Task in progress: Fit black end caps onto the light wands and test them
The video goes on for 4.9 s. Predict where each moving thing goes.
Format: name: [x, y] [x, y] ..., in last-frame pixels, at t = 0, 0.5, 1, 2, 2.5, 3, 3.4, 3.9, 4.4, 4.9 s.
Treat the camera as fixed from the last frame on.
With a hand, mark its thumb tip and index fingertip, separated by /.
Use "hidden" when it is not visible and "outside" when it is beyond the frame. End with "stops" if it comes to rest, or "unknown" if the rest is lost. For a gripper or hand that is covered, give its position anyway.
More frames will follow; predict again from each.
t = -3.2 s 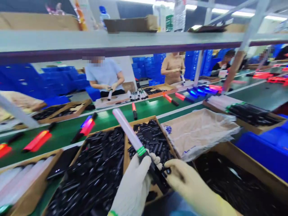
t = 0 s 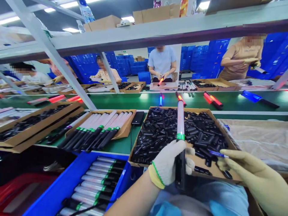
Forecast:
light wand with green band and black handle: [180, 141] [208, 141] [198, 136] [211, 144] [204, 143] [201, 144] [194, 143] [171, 145] [142, 142] [169, 148]
small blue battery: [218, 154] [223, 171] [207, 160] [204, 160] [203, 160] [200, 162] [193, 161] [169, 166] [142, 161] [169, 174]
small blue battery: hidden hidden hidden hidden hidden [226, 125] [212, 146] [170, 167] [144, 160] [172, 174]
left hand: [183, 140]/[188, 149] [203, 135]/[216, 140] [198, 134]/[204, 137] [203, 141]/[207, 143] [201, 140]/[206, 145] [200, 142]/[206, 150] [192, 140]/[196, 145] [167, 143]/[173, 149] [143, 142]/[147, 147] [169, 149]/[175, 156]
right hand: [224, 162]/[219, 155] [234, 180]/[227, 175] [236, 148]/[223, 143] [233, 169]/[217, 162] [235, 149]/[218, 138] [222, 125]/[226, 126] [217, 143]/[209, 142] [192, 173]/[175, 167] [171, 149]/[169, 151] [190, 153]/[189, 150]

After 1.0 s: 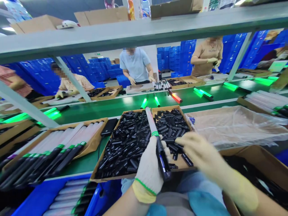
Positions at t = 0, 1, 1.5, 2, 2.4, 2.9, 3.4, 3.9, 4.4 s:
light wand with green band and black handle: [156, 139] [169, 143] [163, 144] [160, 146] [154, 146] [131, 154] [96, 159] [127, 159] [131, 158]
small blue battery: [162, 162] [162, 162] [161, 162] [157, 165] [152, 166] [127, 178] [95, 182] [124, 189] hidden
small blue battery: hidden hidden hidden [192, 120] [169, 146] [122, 181] [98, 180] [127, 187] hidden
black plastic cover cap: hidden hidden hidden hidden hidden hidden hidden [142, 165] [128, 191]
left hand: [156, 137]/[162, 139] [162, 143]/[167, 143] [160, 141]/[166, 145] [158, 145]/[163, 151] [152, 144]/[156, 148] [127, 153]/[133, 159] [98, 159]/[102, 164] [127, 160]/[133, 166] [127, 160]/[134, 164]
right hand: [187, 143]/[179, 140] [177, 167]/[164, 164] [187, 144]/[175, 137] [189, 121]/[192, 121] [172, 142]/[167, 142] [143, 182]/[126, 180] [138, 157]/[137, 159] [138, 161]/[142, 157] [134, 188]/[124, 176]

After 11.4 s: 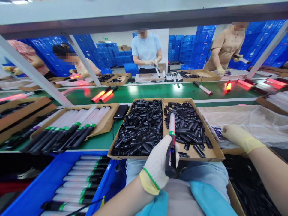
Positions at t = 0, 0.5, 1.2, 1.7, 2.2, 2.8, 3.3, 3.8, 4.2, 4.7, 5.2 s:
light wand with green band and black handle: [171, 141] [169, 140] [130, 139] [121, 140] [134, 135] [127, 137] [133, 135] [127, 136] [138, 137] [148, 139] [150, 141]
small blue battery: [170, 158] [154, 159] [131, 161] [121, 163] [135, 159] [128, 161] [134, 158] [128, 160] [136, 163] hidden hidden
small blue battery: hidden [181, 158] [134, 161] [124, 162] [137, 158] [131, 160] [136, 158] [131, 159] [139, 163] hidden hidden
black plastic cover cap: hidden hidden hidden hidden hidden hidden hidden hidden [150, 144] [142, 167] [143, 173]
left hand: [169, 137]/[175, 141] [169, 137]/[173, 137] [129, 137]/[134, 138] [119, 139]/[125, 139] [132, 135]/[139, 135] [126, 136]/[134, 140] [131, 136]/[138, 139] [125, 137]/[134, 141] [134, 138]/[141, 139] [143, 150]/[144, 143] [146, 142]/[152, 142]
right hand: [224, 132]/[226, 136] [180, 159]/[173, 147] [159, 150]/[150, 143] [149, 135]/[146, 134] [169, 136]/[167, 131] [159, 130]/[156, 131] [169, 128]/[167, 129] [154, 138]/[152, 137] [157, 137]/[151, 137] [147, 158]/[144, 163] [150, 167]/[141, 170]

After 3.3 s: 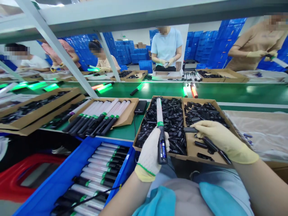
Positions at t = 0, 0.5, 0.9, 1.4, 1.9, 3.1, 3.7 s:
light wand with green band and black handle: [161, 128] [155, 128] [166, 130] [177, 133] [184, 136] [201, 86] [193, 87]
small blue battery: [164, 150] [159, 150] [167, 155] hidden hidden hidden hidden
black plastic cover cap: hidden hidden [178, 139] [175, 159] [177, 165] hidden hidden
left hand: [159, 129]/[165, 132] [154, 129]/[162, 133] [163, 130]/[168, 133] [172, 144]/[172, 136] [177, 136]/[183, 137] [147, 120]/[147, 118] [141, 116]/[142, 116]
right hand: [196, 126]/[192, 127] [175, 135]/[174, 133] [186, 133]/[178, 133] [180, 151]/[175, 156] [187, 160]/[176, 162] [201, 99]/[202, 102] [191, 89]/[194, 90]

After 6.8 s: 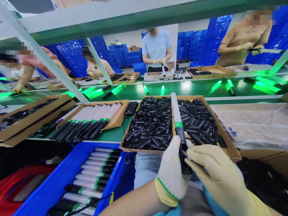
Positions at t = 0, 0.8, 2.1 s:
light wand with green band and black handle: [179, 129] [181, 131] [186, 126]
small blue battery: [185, 154] [178, 152] [188, 145]
left hand: [176, 137]/[185, 138] [179, 136]/[188, 142] [187, 133]/[189, 135]
right hand: [191, 159]/[187, 156] [228, 128]/[229, 129] [196, 148]/[195, 149]

